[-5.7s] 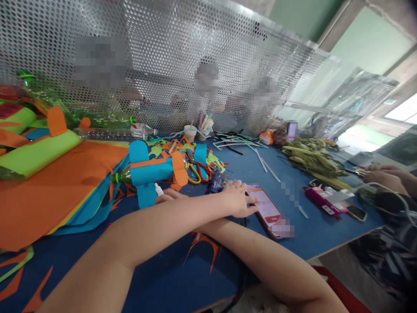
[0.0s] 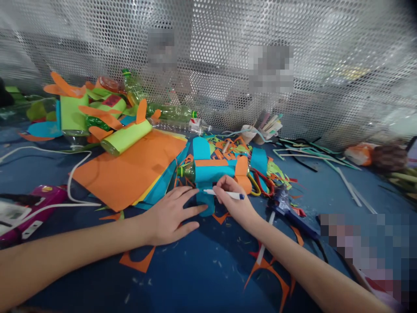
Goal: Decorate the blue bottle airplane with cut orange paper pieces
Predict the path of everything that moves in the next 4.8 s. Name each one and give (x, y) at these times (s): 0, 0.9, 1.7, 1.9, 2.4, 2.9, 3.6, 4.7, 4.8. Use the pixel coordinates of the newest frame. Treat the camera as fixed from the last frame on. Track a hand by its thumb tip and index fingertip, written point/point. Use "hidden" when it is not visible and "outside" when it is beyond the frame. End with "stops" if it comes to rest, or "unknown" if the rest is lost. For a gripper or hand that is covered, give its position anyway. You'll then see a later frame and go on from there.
white marker with blue end: (225, 194) (224, 194) (223, 199) (229, 193) (222, 196) (225, 195) (230, 195) (245, 194) (270, 169)
right hand: (215, 185)/(221, 190) (214, 186)/(222, 193) (215, 189)/(219, 195) (217, 185)/(222, 191) (211, 189)/(216, 194) (215, 188)/(221, 194) (219, 188)/(226, 195) (238, 194)/(239, 186) (265, 170)/(264, 163)

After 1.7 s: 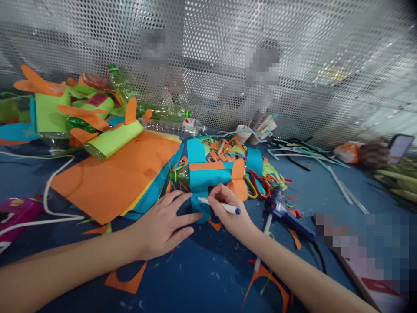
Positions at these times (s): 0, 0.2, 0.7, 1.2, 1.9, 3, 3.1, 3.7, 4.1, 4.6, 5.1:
white marker with blue end: (220, 205) (226, 199) (218, 201) (222, 200) (226, 200) (246, 202) (272, 174) (240, 151) (223, 155) (237, 161) (248, 144)
left hand: (190, 230)/(204, 216) (190, 230)/(202, 216) (191, 231)/(202, 217) (191, 231)/(202, 216) (190, 231)/(202, 216) (190, 230)/(202, 217) (190, 232)/(202, 217) (190, 241)/(203, 218) (191, 245)/(202, 219) (189, 238)/(201, 216) (188, 230)/(202, 213)
right hand: (211, 195)/(215, 201) (213, 190)/(219, 196) (207, 194)/(213, 199) (212, 192)/(218, 199) (216, 193)/(223, 199) (236, 201)/(238, 194) (264, 175)/(263, 167) (238, 155)/(236, 147) (221, 167)/(219, 163) (232, 167)/(238, 168) (235, 151)/(236, 154)

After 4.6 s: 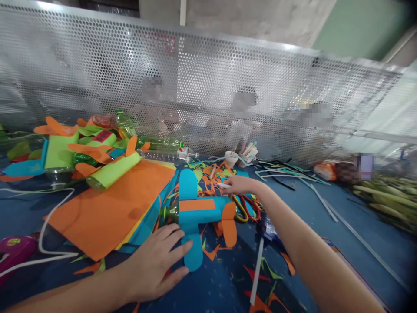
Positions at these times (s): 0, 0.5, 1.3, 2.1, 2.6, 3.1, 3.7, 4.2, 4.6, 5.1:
white marker with blue end: (225, 186) (232, 171) (197, 228) (200, 234) (193, 241) (236, 177) (232, 179) stops
slim gray pen: (212, 172) (212, 172) (212, 172) (212, 172) (212, 172) (212, 172) (216, 168) (210, 229) (216, 247) (221, 237)
left hand: (183, 270)/(194, 244) (181, 261)/(195, 241) (185, 233)/(187, 229) (186, 244)/(191, 234) (184, 249)/(191, 240) (193, 263)/(198, 255) (191, 267)/(196, 269) (192, 256)/(196, 238) (197, 260)/(204, 268) (181, 237)/(186, 227)
right hand: (222, 192)/(227, 193) (222, 177)/(224, 180) (200, 228)/(201, 240) (199, 241)/(202, 252) (192, 248)/(194, 257) (234, 180)/(234, 184) (215, 176)/(216, 173) (224, 210)/(219, 213) (193, 245)/(205, 248) (206, 226)/(210, 235)

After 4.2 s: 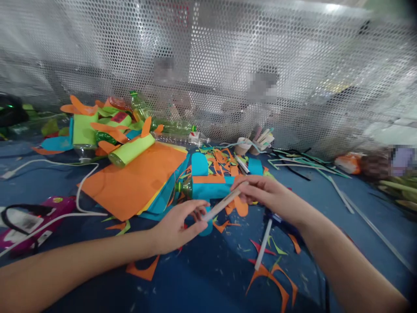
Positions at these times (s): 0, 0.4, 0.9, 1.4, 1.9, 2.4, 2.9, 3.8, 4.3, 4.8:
slim gray pen: (223, 204) (227, 220) (230, 212) (217, 209) (217, 209) (223, 207) (220, 214) (218, 209) (224, 211) (222, 212)
left hand: (206, 224)/(209, 211) (210, 228)/(215, 235) (195, 209)/(198, 203) (194, 217)/(198, 207) stops
right hand: (238, 186)/(232, 191) (207, 215)/(217, 220) (219, 201)/(222, 210) (211, 202)/(219, 209) (210, 202)/(218, 209) (218, 202)/(226, 209) (213, 209)/(221, 216) (210, 203)/(219, 209) (219, 208)/(228, 214) (217, 209)/(226, 214)

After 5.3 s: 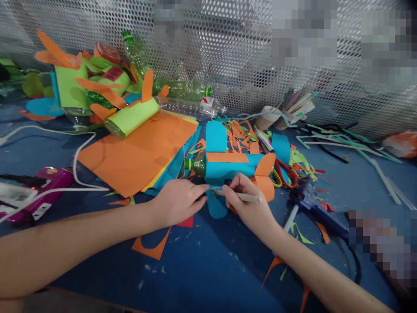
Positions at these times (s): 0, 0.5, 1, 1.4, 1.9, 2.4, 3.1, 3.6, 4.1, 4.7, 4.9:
slim gray pen: (239, 196) (251, 191) (246, 192) stops
left hand: (206, 197)/(209, 186) (206, 197)/(208, 186) (210, 203)/(207, 192) stops
right hand: (224, 186)/(234, 194) (239, 177)/(241, 189) (232, 181)/(240, 189) (228, 182)/(237, 190) stops

